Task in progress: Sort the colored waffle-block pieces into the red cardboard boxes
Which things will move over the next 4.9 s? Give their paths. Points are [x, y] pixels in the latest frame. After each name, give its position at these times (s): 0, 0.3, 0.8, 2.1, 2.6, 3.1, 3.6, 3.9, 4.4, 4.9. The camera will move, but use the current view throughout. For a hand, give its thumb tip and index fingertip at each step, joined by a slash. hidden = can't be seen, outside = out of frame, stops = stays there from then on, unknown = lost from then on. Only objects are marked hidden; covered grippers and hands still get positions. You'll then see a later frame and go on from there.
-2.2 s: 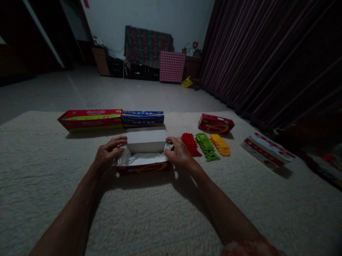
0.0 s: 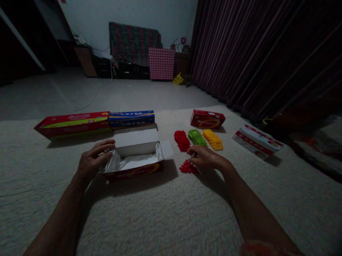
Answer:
red waffle piece with window: hidden [183, 147] [183, 147] [175, 158] [174, 141] [130, 159] [124, 165] stops
right hand: [192, 158]/[188, 156] [189, 144]/[185, 138] [188, 147]/[184, 142] [176, 161]/[175, 160] [173, 144]/[171, 136] [132, 166]/[127, 158] [128, 169]/[121, 165] [127, 170]/[116, 165] [126, 171]/[120, 170] [124, 169]/[126, 168]

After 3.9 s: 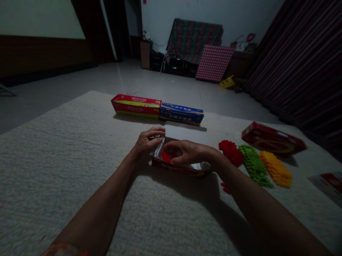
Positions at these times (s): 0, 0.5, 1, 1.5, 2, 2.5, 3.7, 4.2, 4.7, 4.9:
red square waffle piece: hidden hidden hidden hidden hidden hidden [237, 159] [228, 168] [237, 155] [216, 146]
right hand: [173, 162]/[163, 153] [170, 162]/[164, 159] [167, 159]/[168, 159] [168, 157]/[168, 157] [172, 158]/[173, 160] [171, 156]/[164, 157] [237, 163]/[238, 152] [226, 174]/[225, 167] [238, 160]/[238, 151] [215, 156]/[211, 141]

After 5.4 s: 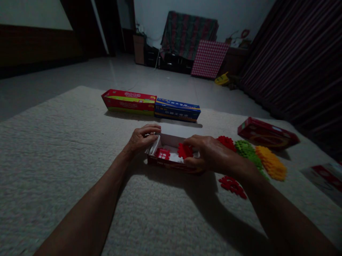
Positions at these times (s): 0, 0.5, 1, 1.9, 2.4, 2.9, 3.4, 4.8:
red square waffle piece: [185, 151] [184, 154] [184, 155] [179, 156] [178, 157] [182, 157] stops
right hand: [187, 160]/[184, 151] [187, 161]/[184, 155] [186, 162]/[184, 155] [192, 150]/[188, 151] [183, 159]/[181, 158] [188, 161]/[185, 160] [241, 143]/[234, 141] [237, 155]/[232, 155]

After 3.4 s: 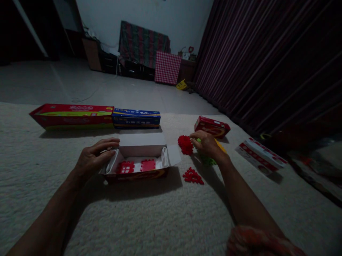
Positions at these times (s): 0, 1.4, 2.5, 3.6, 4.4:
red slotted waffle piece: [188, 149] [188, 151] [186, 155] [128, 161] [127, 166]
right hand: [193, 139]/[189, 138] [192, 149]/[189, 150] [186, 160]/[184, 153] [130, 167]/[133, 160] [134, 161]/[132, 165]

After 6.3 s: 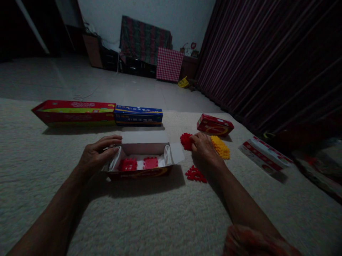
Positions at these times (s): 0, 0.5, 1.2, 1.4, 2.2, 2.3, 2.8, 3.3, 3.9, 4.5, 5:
red square waffle piece: [189, 145] [189, 148] [188, 156] [190, 142] [153, 157] [152, 157] [151, 161] stops
red waffle piece: hidden hidden hidden hidden hidden hidden [183, 142] [186, 140] [186, 138] [146, 149] [128, 159]
right hand: [193, 143]/[188, 140] [193, 145]/[189, 146] [189, 162]/[190, 160] [190, 150]/[194, 147] [156, 164]/[155, 156] [157, 164]/[156, 156] [180, 133]/[179, 135] [189, 140]/[185, 132] [189, 139]/[187, 133] [147, 158]/[143, 148] [131, 165]/[131, 158]

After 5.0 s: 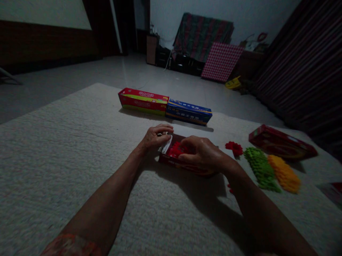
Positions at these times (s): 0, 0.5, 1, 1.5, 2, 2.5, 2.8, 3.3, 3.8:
red waffle piece: [236, 149] [236, 149] [236, 149] [236, 149] [236, 149] [236, 149] [234, 149] [234, 149] [202, 148]
right hand: [181, 155]/[180, 149] [184, 153]/[181, 149] [203, 144]/[198, 147] [183, 151]/[178, 157] [182, 149]/[178, 154] [244, 134]/[237, 132] [240, 153]/[236, 144] [236, 153]/[234, 147] [207, 159]/[207, 152]

